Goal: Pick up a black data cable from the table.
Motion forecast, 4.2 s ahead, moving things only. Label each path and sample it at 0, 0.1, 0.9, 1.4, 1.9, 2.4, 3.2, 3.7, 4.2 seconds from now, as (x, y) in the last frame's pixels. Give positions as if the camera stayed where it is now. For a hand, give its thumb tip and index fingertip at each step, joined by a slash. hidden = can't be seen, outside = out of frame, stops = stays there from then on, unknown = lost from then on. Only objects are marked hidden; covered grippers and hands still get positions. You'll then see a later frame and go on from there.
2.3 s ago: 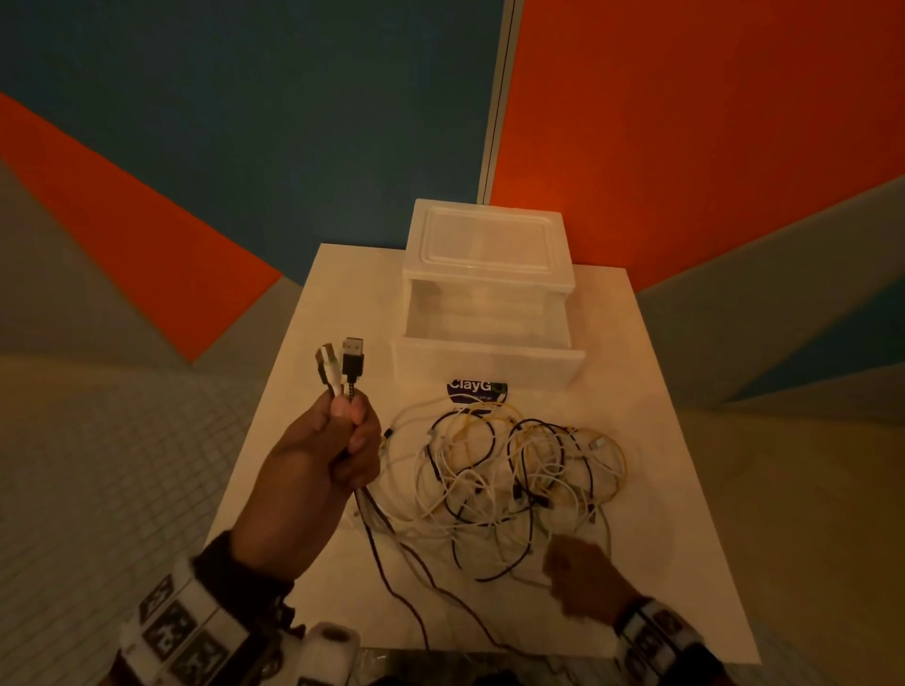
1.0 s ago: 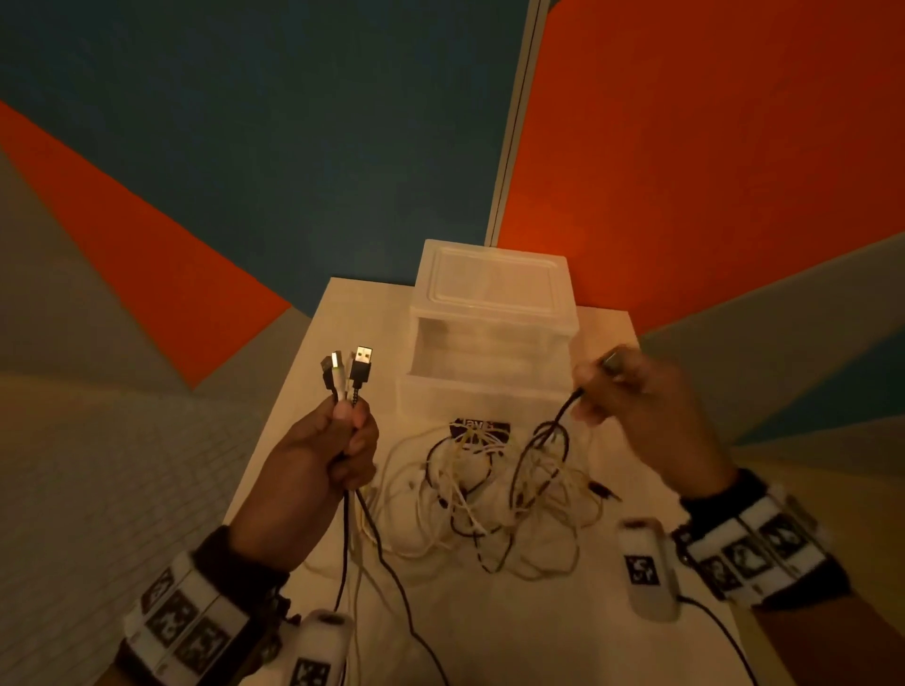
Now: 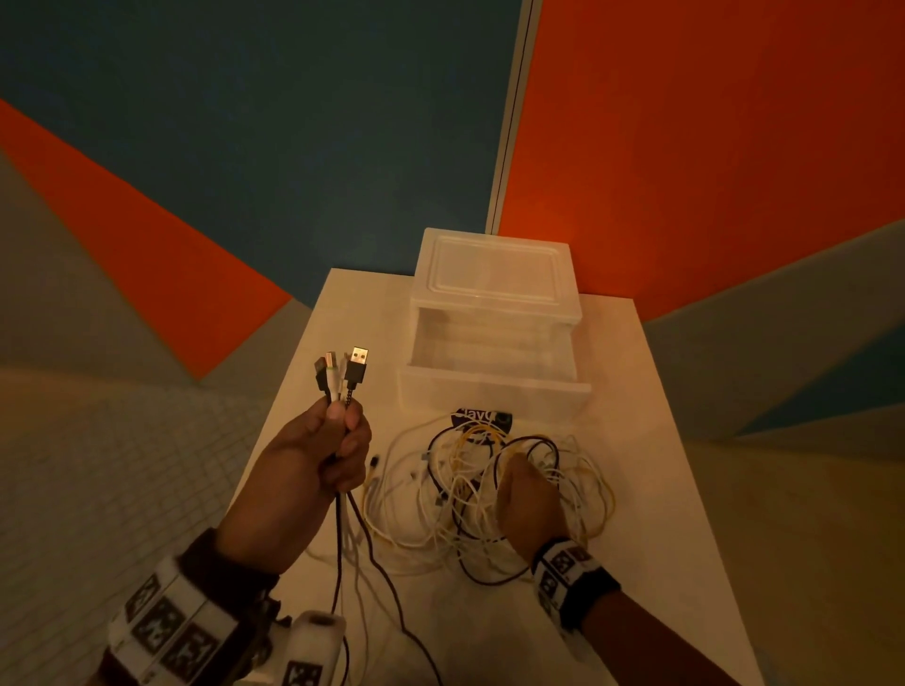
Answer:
bunch of black and white USB cables: (345, 492) (340, 494) (333, 500) (333, 504) (359, 488) (415, 485) (387, 505) (423, 494) (344, 440)
black data cable: (445, 481) (445, 481) (444, 484) (445, 474) (520, 496) (427, 463) (451, 571) (468, 536) (427, 504)
left hand: (343, 410)/(355, 429) (339, 412)/(351, 430) (333, 415)/(346, 433) (332, 413)/(347, 436) (356, 404)/(369, 422) (407, 399)/(445, 413) (412, 404)/(440, 395) (446, 404)/(443, 431) (347, 324)/(347, 352)
right hand: (503, 477)/(505, 471) (497, 471)/(502, 462) (526, 434)/(532, 441) (550, 420)/(548, 424) (585, 360)/(575, 366) (440, 461)/(422, 463) (498, 422)/(498, 448) (477, 447)/(472, 471) (530, 468)/(519, 473)

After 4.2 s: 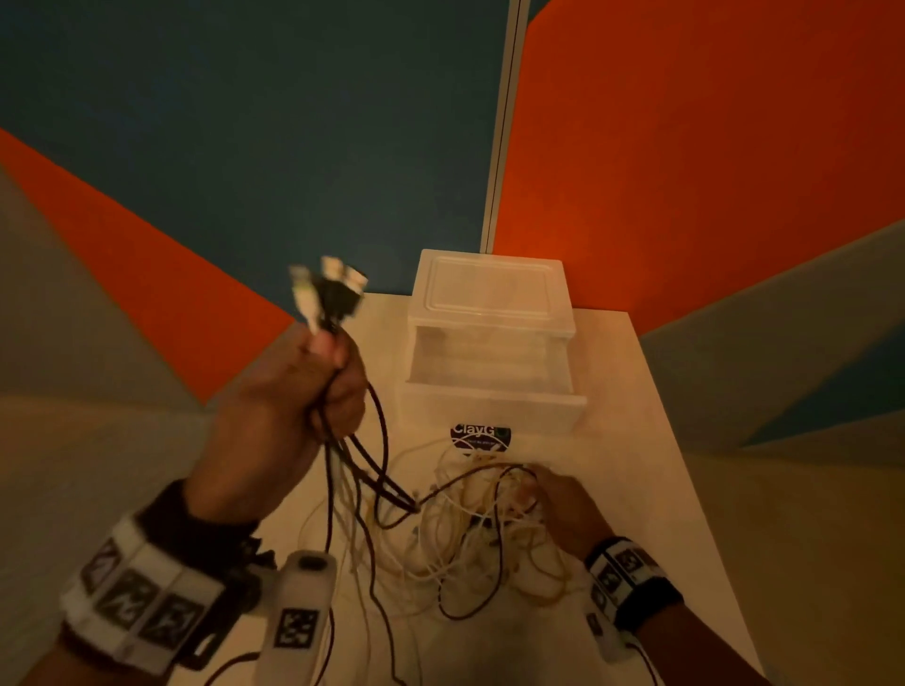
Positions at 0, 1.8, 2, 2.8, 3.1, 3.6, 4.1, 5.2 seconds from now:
bunch of black and white USB cables: (337, 450) (287, 518) (278, 561) (262, 532) (325, 504) (394, 485) (375, 485) (294, 468)
black data cable: (410, 505) (333, 609) (344, 634) hidden hidden hidden hidden hidden
white data cable: hidden (397, 540) (397, 540) (357, 479) (391, 376) (383, 380) (373, 437) (387, 443)
left hand: (338, 341)/(340, 368) (263, 413)/(273, 437) (274, 452)/(281, 482) (262, 442)/(268, 469) (323, 426)/(332, 441) (398, 427)/(414, 398) (376, 419)/(385, 435) (277, 379)/(284, 392)

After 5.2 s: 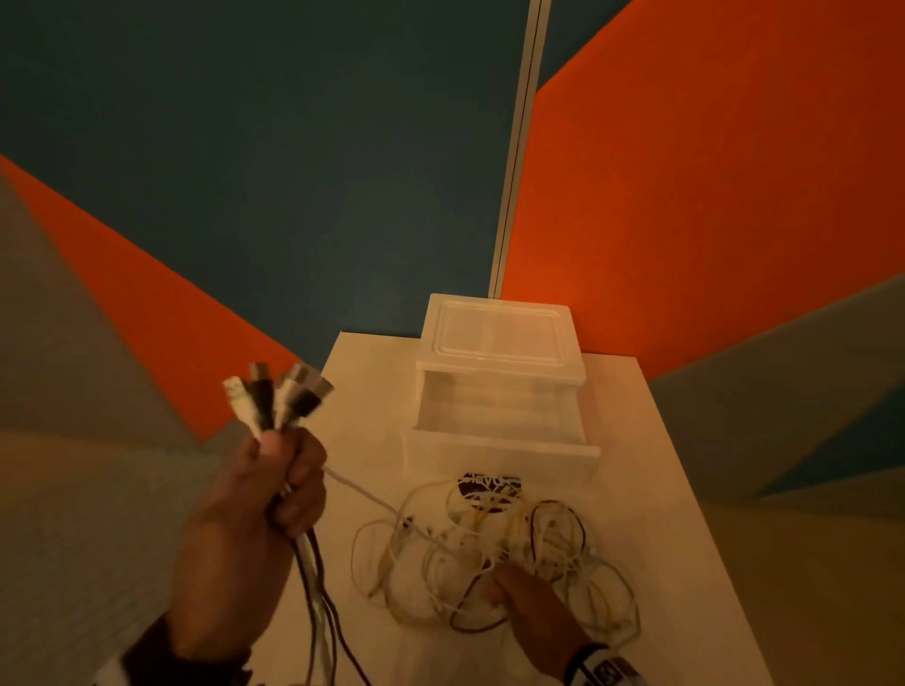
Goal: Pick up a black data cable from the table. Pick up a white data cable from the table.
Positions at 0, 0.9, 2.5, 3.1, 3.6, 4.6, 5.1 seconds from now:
bunch of black and white USB cables: (304, 540) (406, 607) outside outside outside (356, 632) (391, 620)
black data cable: (536, 552) (536, 552) (536, 552) (536, 552) outside (457, 588) (410, 618)
white data cable: (410, 523) (470, 558) hidden hidden hidden hidden hidden
left hand: (292, 443)/(297, 453) (428, 510)/(437, 530) (331, 562)/(317, 594) (245, 563)/(244, 584) (255, 558)/(262, 595) (356, 519)/(369, 540) (398, 525)/(425, 540)
right hand: (491, 578)/(483, 606) (445, 586)/(434, 587) outside/(581, 631) outside/(443, 668) outside (472, 567)/(473, 587) (403, 577)/(391, 608)

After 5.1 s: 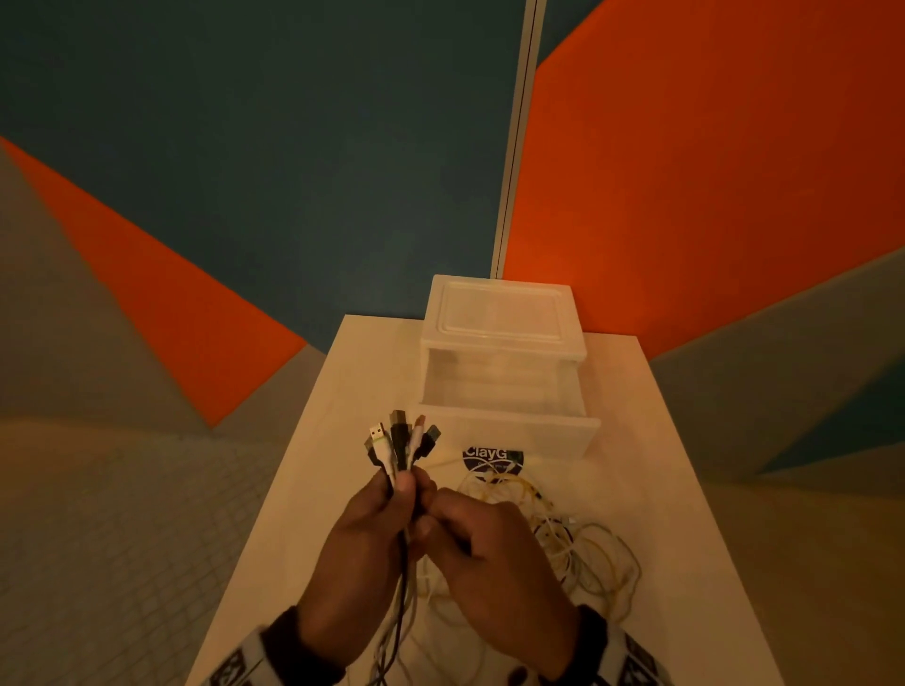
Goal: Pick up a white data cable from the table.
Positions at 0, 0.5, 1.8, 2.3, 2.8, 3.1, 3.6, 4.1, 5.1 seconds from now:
bunch of black and white USB cables: (404, 559) (335, 502) (344, 468) (353, 505) (394, 600) (377, 604) (302, 607) (309, 588) (392, 534)
black data cable: (427, 516) (428, 513) (405, 470) (485, 531) (484, 664) hidden hidden hidden hidden
white data cable: hidden hidden hidden hidden (552, 558) (552, 558) (552, 558) (583, 570) (426, 523)
left hand: (409, 475)/(434, 491) (308, 412)/(316, 425) (316, 373)/(331, 389) (363, 411)/(378, 434) (408, 501)/(411, 530) (388, 512)/(393, 532) (301, 503)/(306, 525) (312, 491)/(316, 510) (394, 448)/(411, 457)
right hand: (415, 520)/(405, 544) (498, 554)/(493, 569) (517, 483)/(503, 487) unknown

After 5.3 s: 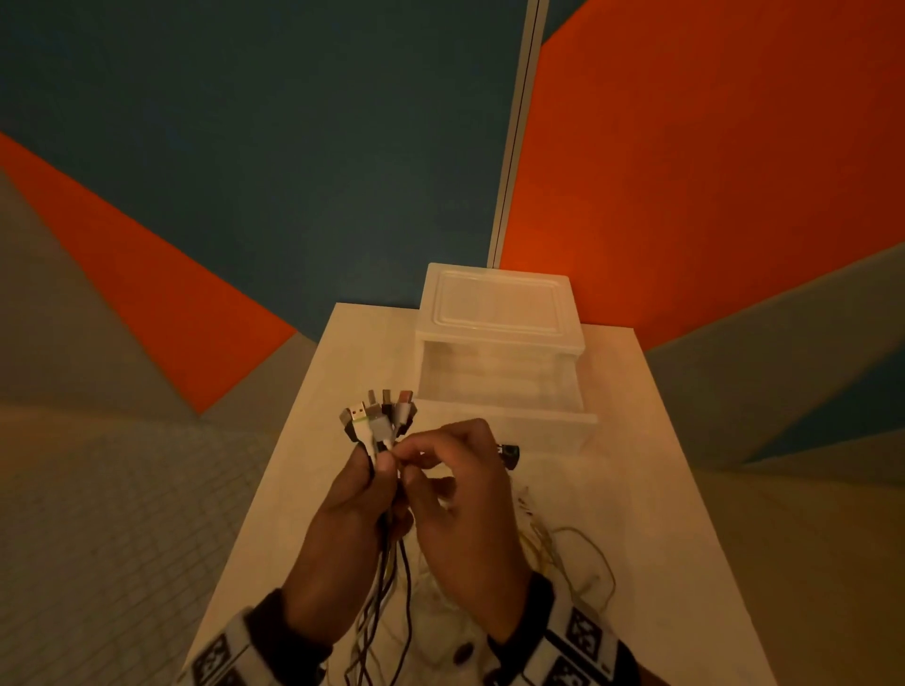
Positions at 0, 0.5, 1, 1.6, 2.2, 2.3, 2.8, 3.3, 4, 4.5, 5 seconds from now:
bunch of black and white USB cables: (387, 545) (403, 540) (360, 519) (367, 530) (284, 455) (307, 473) (409, 541) (326, 469) (365, 496) (319, 520) (374, 568)
white data cable: (421, 545) (452, 565) (426, 515) (467, 421) (407, 449) (401, 456) (468, 492) (392, 406) (449, 437) (361, 513) hidden
left hand: (389, 457)/(416, 436) (403, 466)/(436, 478) (350, 427)/(365, 456) (393, 429)/(422, 420) (242, 346)/(258, 361) (278, 368)/(292, 385) (423, 443)/(462, 462) (293, 358)/(302, 386) (357, 401)/(377, 428) (337, 414)/(359, 440) (374, 466)/(374, 497)
right hand: (408, 461)/(394, 454) (412, 434)/(401, 385) (439, 514)/(428, 539) (473, 416)/(476, 443) (508, 524)/(504, 518) (512, 514)/(512, 525) (447, 507)/(466, 532) (515, 529)/(512, 533) (493, 517)/(486, 535) unknown

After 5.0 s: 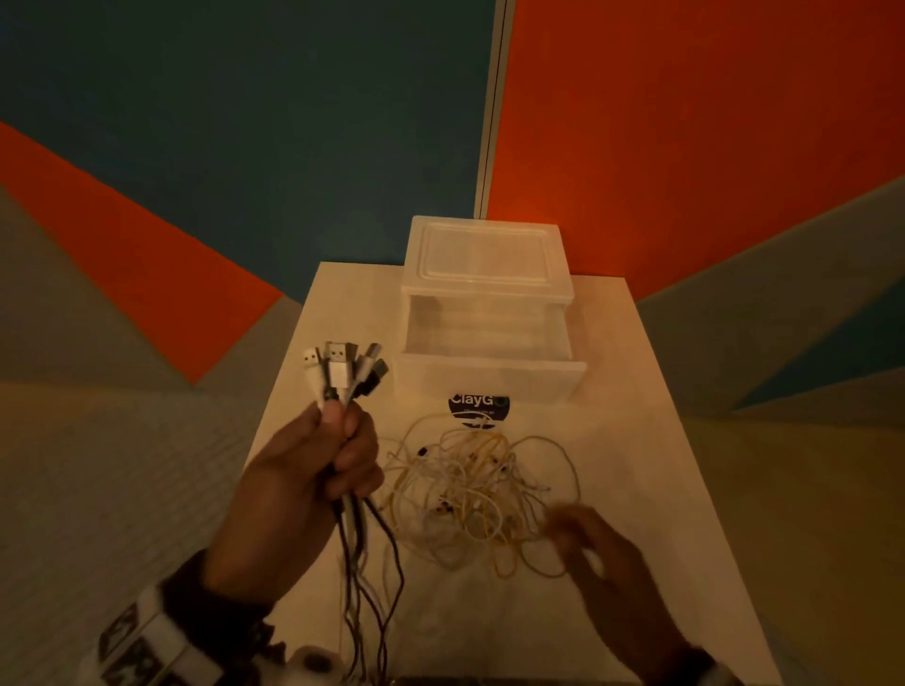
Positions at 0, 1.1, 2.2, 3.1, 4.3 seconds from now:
bunch of black and white USB cables: (351, 505) (256, 528) (266, 547) (351, 483) (263, 454)
yellow data cable: (467, 502) (467, 502) (442, 496) (388, 419) (372, 449)
left hand: (346, 406)/(350, 438) (236, 442)/(255, 462) (250, 452)/(261, 479) (341, 404)/(358, 414) (226, 362)/(230, 368)
right hand: (560, 528)/(549, 504) (401, 525)/(406, 507) (482, 483)/(476, 462) (443, 392)/(445, 402) (493, 450)/(492, 470)

